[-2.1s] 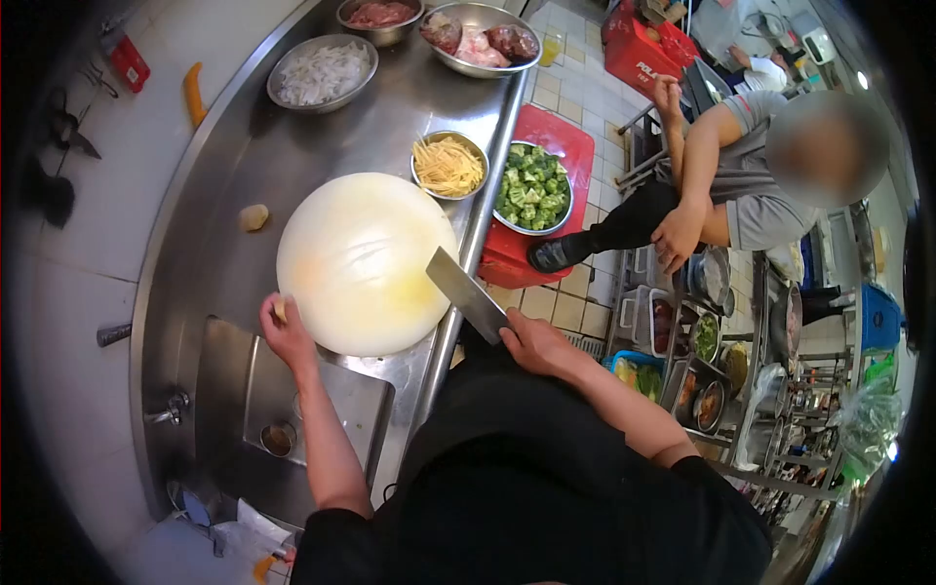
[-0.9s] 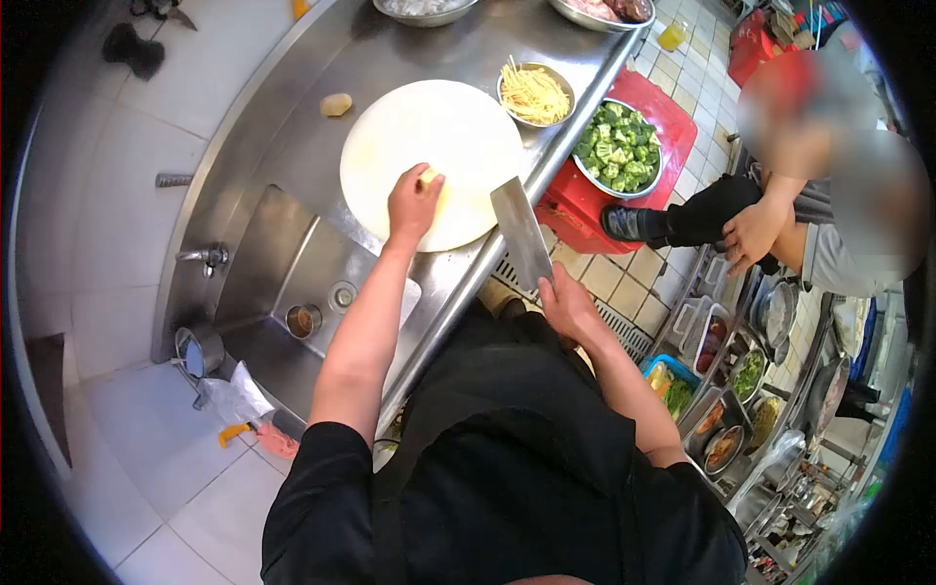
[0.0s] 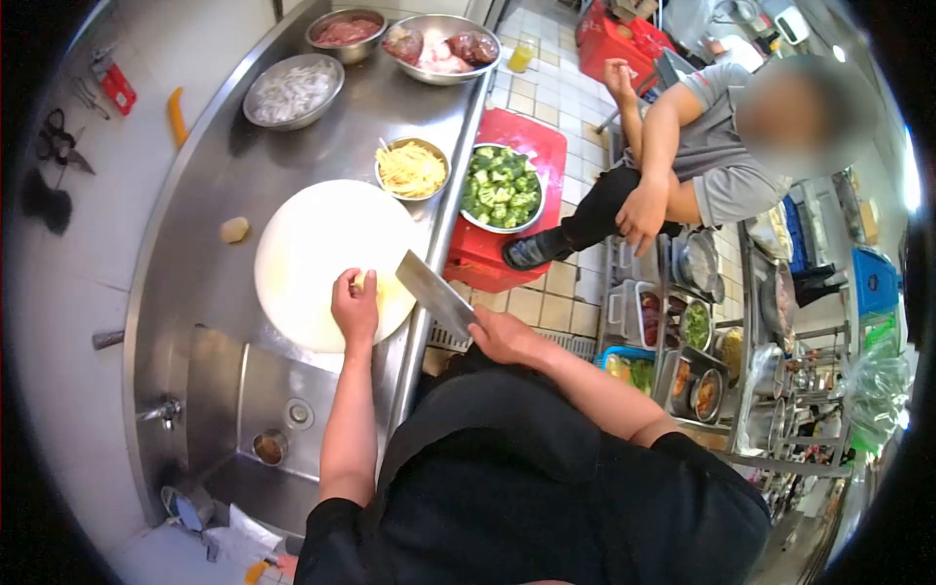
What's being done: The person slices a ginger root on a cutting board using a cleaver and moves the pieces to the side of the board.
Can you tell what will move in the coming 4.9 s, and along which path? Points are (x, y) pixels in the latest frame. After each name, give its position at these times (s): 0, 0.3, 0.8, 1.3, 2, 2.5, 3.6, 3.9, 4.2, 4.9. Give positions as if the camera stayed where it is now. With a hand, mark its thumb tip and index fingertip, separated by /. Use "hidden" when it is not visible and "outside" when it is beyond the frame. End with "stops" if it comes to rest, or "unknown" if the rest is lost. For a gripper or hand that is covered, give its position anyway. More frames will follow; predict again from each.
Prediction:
steel cleaver with wooden handle: (436, 294) (430, 287) (386, 252) (374, 255) stops
right hand: (473, 322)/(479, 315) (467, 314)/(474, 308) (430, 275)/(432, 267) (425, 280)/(420, 268) (425, 277)/(420, 267) stops

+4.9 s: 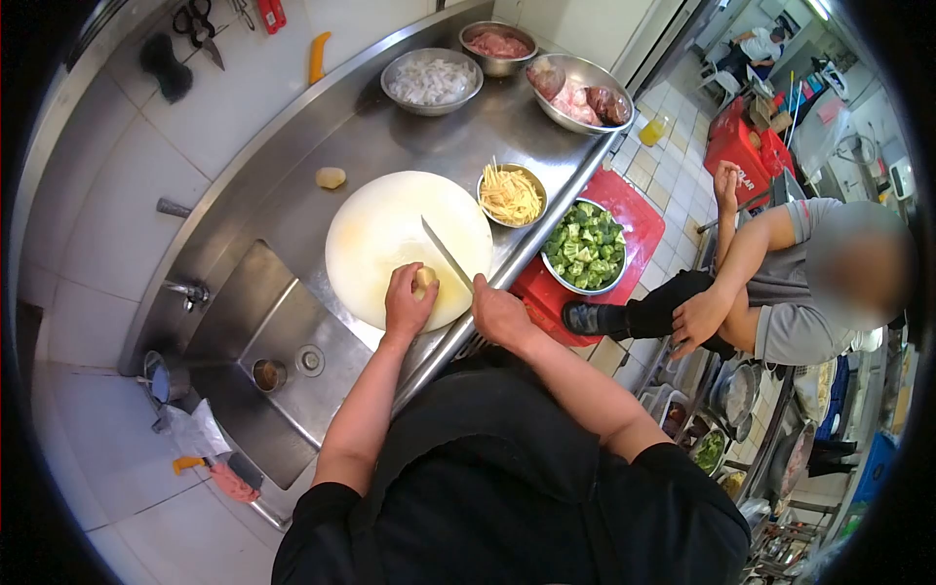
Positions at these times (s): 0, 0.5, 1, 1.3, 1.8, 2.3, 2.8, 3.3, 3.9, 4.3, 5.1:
steel cleaver with wooden handle: (448, 253) (448, 253) (448, 253) (448, 253) (447, 256) (444, 218) (449, 230) (441, 225) (433, 230) (434, 229) (444, 225)
left hand: (434, 279)/(420, 261) (435, 279)/(421, 260) (435, 280)/(421, 261) (435, 280)/(421, 262) (388, 326)/(367, 312) (338, 390)/(322, 385) (354, 388)/(342, 385) (352, 388)/(345, 387) stops
right hand: (475, 293)/(482, 286) (482, 294)/(483, 289) (478, 292)/(483, 287) (476, 292)/(481, 287) (481, 292)/(484, 287) (467, 259)/(475, 255) (466, 272)/(476, 268) (462, 259)/(470, 252) (464, 266)/(464, 255) (464, 262)/(466, 251) (467, 262)/(472, 253)

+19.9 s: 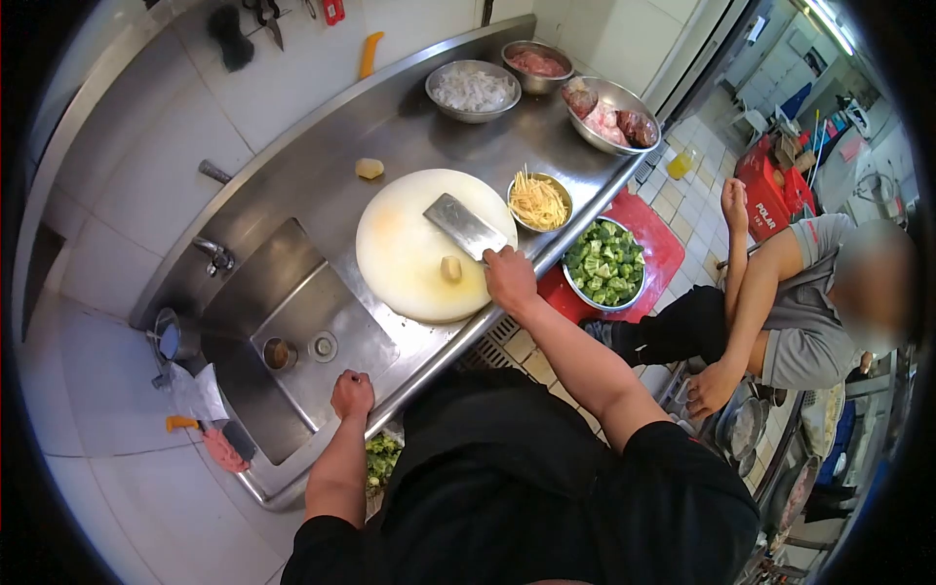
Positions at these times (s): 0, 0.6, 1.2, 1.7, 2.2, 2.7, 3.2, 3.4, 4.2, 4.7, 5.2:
steel cleaver with wooden handle: (465, 227) (467, 235) (458, 230) (489, 249) (512, 272) (502, 266) (497, 267) (490, 266) (472, 278) (460, 255) (478, 275)
left hand: (360, 373)/(358, 377) (361, 371)/(359, 375) (359, 372)/(356, 376) (358, 370)/(356, 374) (361, 374)/(358, 378) (445, 280)/(433, 252) (463, 281)/(461, 256) (469, 284)/(459, 261) stops
right hand: (488, 265)/(490, 253) (561, 59)/(599, 39) (487, 268)/(490, 254) (510, 290)/(519, 276) (533, 309)/(538, 304) (524, 313)/(530, 307) (519, 308)/(522, 297) (521, 306)/(525, 300) (522, 312)/(523, 307) (499, 291)/(498, 282) (523, 307)/(522, 298)

